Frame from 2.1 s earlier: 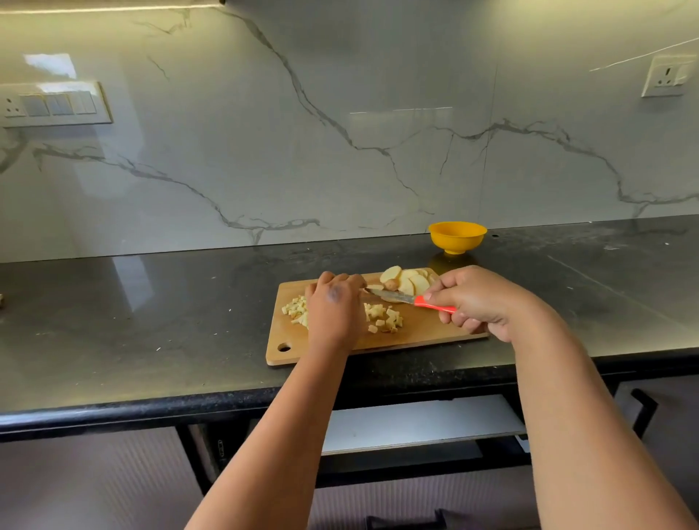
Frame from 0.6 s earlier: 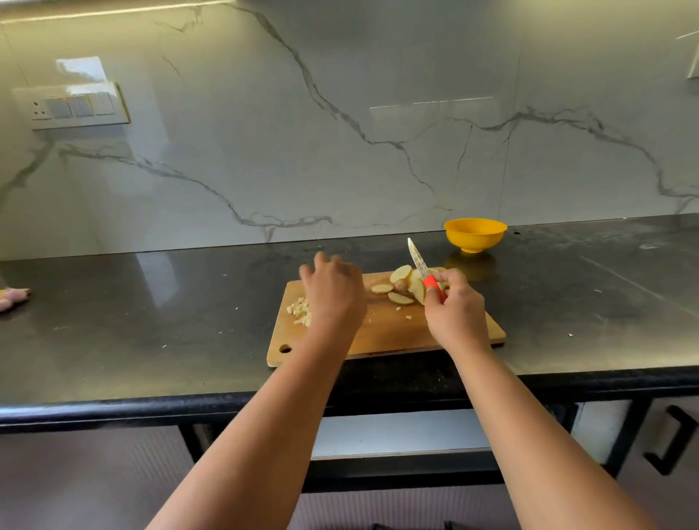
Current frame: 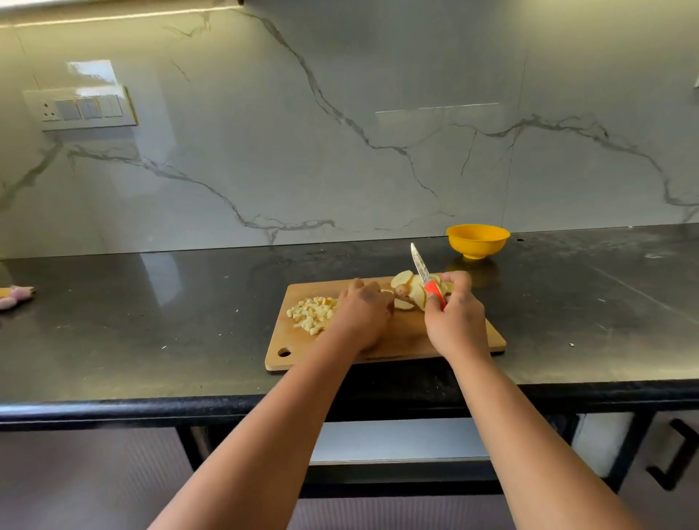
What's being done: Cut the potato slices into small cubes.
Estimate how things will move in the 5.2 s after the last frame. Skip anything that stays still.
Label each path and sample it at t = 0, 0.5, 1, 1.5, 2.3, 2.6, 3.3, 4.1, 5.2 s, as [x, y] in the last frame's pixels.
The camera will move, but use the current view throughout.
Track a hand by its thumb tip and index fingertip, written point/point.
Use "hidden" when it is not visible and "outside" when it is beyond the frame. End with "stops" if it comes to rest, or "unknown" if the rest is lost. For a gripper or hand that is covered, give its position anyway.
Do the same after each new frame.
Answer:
small knife with red handle: [429, 283] [429, 285] [427, 282] [429, 285] [431, 286] [445, 301] [413, 338] [431, 352] [399, 330]
small oval potato slice: [388, 292] [388, 292] [388, 292] [386, 292] [391, 322] [390, 325] stops
left hand: [386, 302]/[388, 306] [367, 311]/[380, 313] [334, 286]/[353, 279] [371, 286]/[377, 282] [387, 305]/[375, 316] [394, 326]/[397, 315] [369, 325]/[392, 323] [371, 325]/[390, 319] [364, 329]/[376, 341]
right hand: [433, 289]/[442, 276] [431, 292]/[439, 279] [427, 285]/[434, 298] [429, 288]/[435, 292] [434, 288]/[436, 283] [449, 311]/[442, 304] [419, 346]/[413, 335] [441, 371]/[439, 353] [415, 348]/[408, 337]

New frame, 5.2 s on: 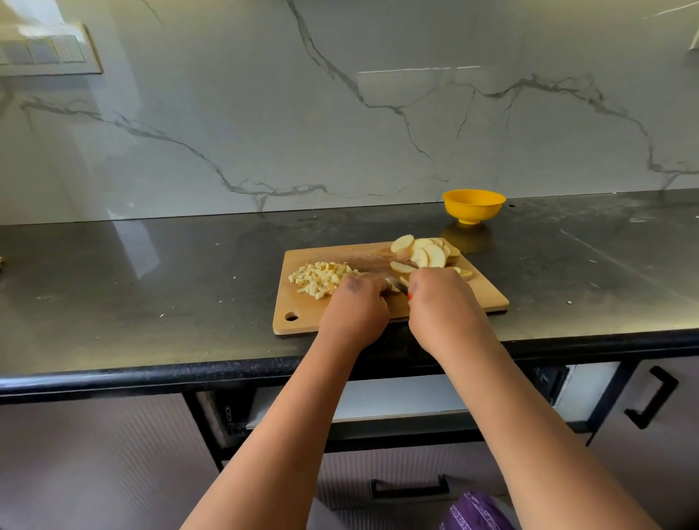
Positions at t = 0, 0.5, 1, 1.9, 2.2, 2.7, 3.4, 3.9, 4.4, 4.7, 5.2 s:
small knife with red handle: [408, 292] [431, 294] [408, 294] [479, 275] [485, 277] [469, 273] [468, 273] [464, 278] [464, 280] [462, 282] [457, 286]
small oval potato slice: [392, 286] [388, 286] [389, 288] [398, 291] stops
left hand: [370, 292]/[382, 304] [370, 285]/[385, 272] [368, 289]/[384, 294] [478, 327]/[476, 317] [487, 323]/[483, 318] [476, 321]/[461, 315] [404, 276]/[397, 288] [420, 286]/[408, 271] [417, 293]/[406, 276] [404, 288]/[402, 282] [399, 282]/[395, 280]
right hand: [425, 308]/[418, 298] [435, 294]/[433, 283] [421, 317]/[417, 298] [491, 276]/[485, 281] [491, 275]/[488, 280] [474, 270]/[473, 273] [473, 276]/[472, 279] [469, 282]/[469, 283] [468, 285]/[467, 285] [463, 288]/[464, 286] [459, 289]/[461, 288]

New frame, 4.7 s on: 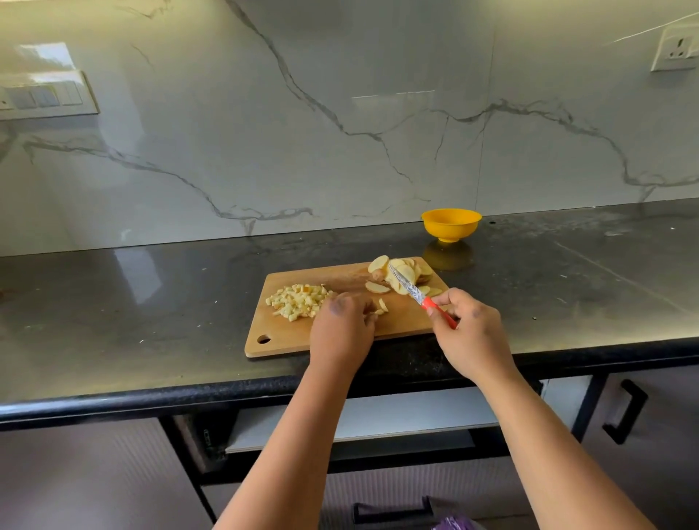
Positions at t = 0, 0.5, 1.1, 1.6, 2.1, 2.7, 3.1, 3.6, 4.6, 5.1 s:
small knife with red handle: [426, 302] [422, 305] [421, 304] [421, 305] [419, 309] [396, 319] [417, 325] [398, 315] [389, 317] [409, 301]
small oval potato slice: [376, 311] [374, 310] [369, 306] stops
left hand: [373, 308]/[372, 302] [370, 303]/[367, 300] [395, 296]/[385, 295] [374, 291]/[358, 293] [373, 305]/[368, 296] [366, 304]/[367, 302] [369, 305]/[367, 301] [366, 304]/[364, 299] [364, 304]/[365, 304] [353, 305]/[357, 301]
right hand: [427, 307]/[428, 305] [424, 308]/[426, 307] [426, 308]/[425, 306] [423, 309]/[424, 305] [421, 313]/[419, 298] [407, 325]/[407, 341] [425, 329]/[421, 323] [401, 316]/[404, 319] [396, 323]/[401, 336] [417, 306]/[418, 303]

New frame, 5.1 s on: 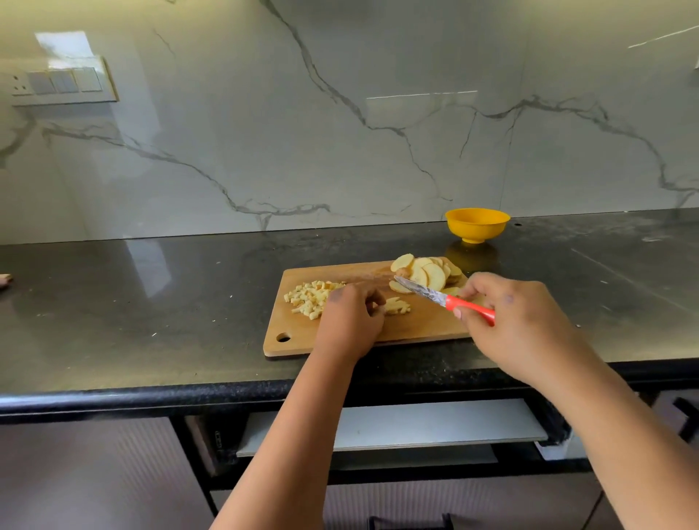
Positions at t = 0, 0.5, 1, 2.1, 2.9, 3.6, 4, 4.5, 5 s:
small knife with red handle: [447, 302] [419, 323] [455, 335] [444, 299] [448, 297] [445, 295] [462, 287] [445, 294] [456, 295]
small oval potato slice: [393, 306] [397, 305] [399, 306] [358, 300] hidden hidden hidden hidden hidden
long oval potato slice: [400, 287] [400, 287] [400, 287] [400, 287] [400, 287] [405, 282] [409, 302] [404, 308] [402, 302]
left hand: [379, 304]/[383, 300] [370, 310]/[383, 313] [375, 310]/[387, 310] [340, 273]/[347, 274] [351, 278]/[363, 280] [407, 277]/[395, 284] [402, 293]/[405, 295] [414, 306]/[387, 310] [424, 309]/[399, 261]
right hand: [455, 308]/[457, 305] [425, 327]/[428, 341] [459, 334]/[467, 344] [451, 302]/[453, 302] [455, 298]/[458, 301] [451, 296]/[452, 302] [469, 287]/[466, 294] [454, 301]/[449, 292] [464, 295]/[459, 276]

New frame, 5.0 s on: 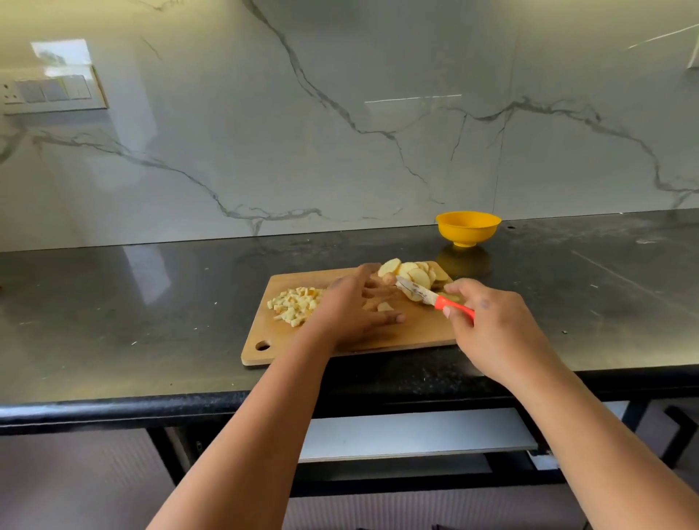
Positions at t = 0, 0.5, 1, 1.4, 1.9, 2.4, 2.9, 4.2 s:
small knife with red handle: [437, 301] [420, 304] [422, 307] [440, 294] [424, 310] [411, 305] [412, 306] [409, 315]
left hand: [406, 315]/[383, 266] [365, 306]/[384, 304] [363, 307]/[384, 305] [368, 307]/[381, 301] [365, 310]/[383, 306] [366, 312]/[383, 303] [366, 312]/[384, 305] [360, 311]/[381, 306]
right hand: [444, 301]/[441, 281] [430, 301]/[449, 304] [443, 297]/[434, 297] [446, 307]/[448, 314] [429, 310]/[423, 307] [427, 311]/[418, 294] [428, 300]/[429, 302] [431, 329]/[417, 304]

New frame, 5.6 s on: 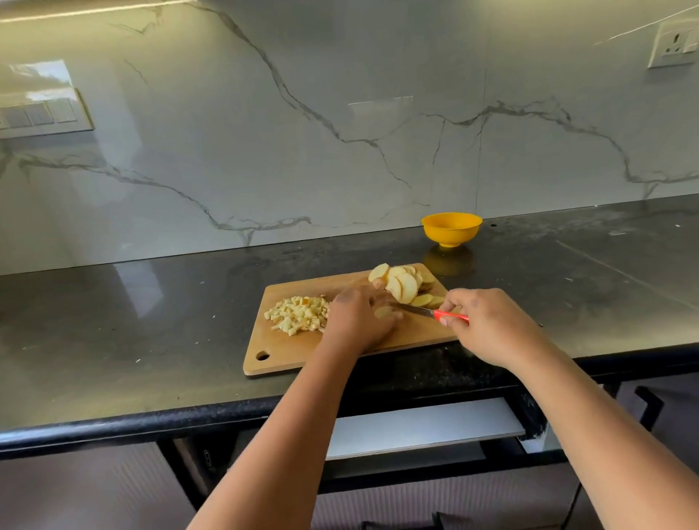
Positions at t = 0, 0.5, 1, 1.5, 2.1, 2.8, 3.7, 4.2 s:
small knife with red handle: [434, 314] [434, 324] [420, 326] [431, 333] [412, 329] [431, 339] [404, 326] [432, 344]
left hand: [396, 306]/[380, 299] [381, 315]/[388, 298] [367, 321]/[382, 324] [366, 323]/[385, 314] [363, 322]/[374, 327] [364, 324]/[370, 335] [359, 327]/[360, 343] [360, 330]/[362, 343]
right hand: [440, 315]/[440, 316] [437, 329]/[444, 335] [422, 323]/[423, 327] [444, 348]/[437, 337] [425, 335]/[418, 337] [437, 339]/[435, 339] [409, 332]/[406, 330] [433, 344]/[436, 348]

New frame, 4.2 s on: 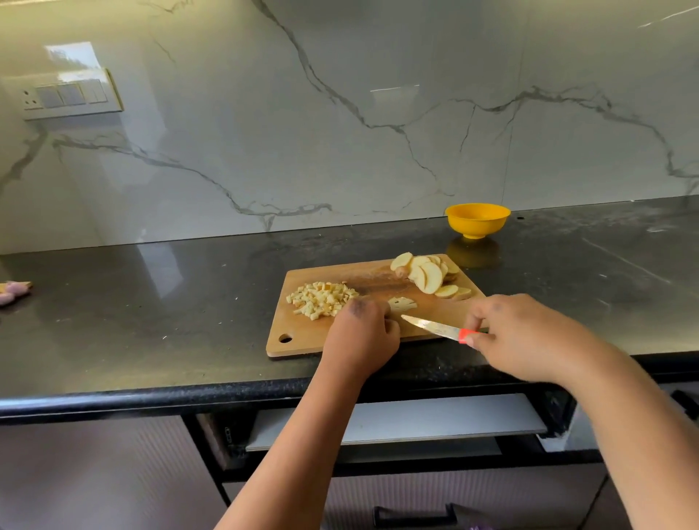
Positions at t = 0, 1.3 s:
small knife with red handle: [460, 334] [441, 288]
long oval potato slice: [402, 304] [376, 313]
left hand: [383, 317]/[385, 331] [368, 295]/[385, 293]
right hand: [461, 334]/[464, 338] [447, 294]/[445, 294]

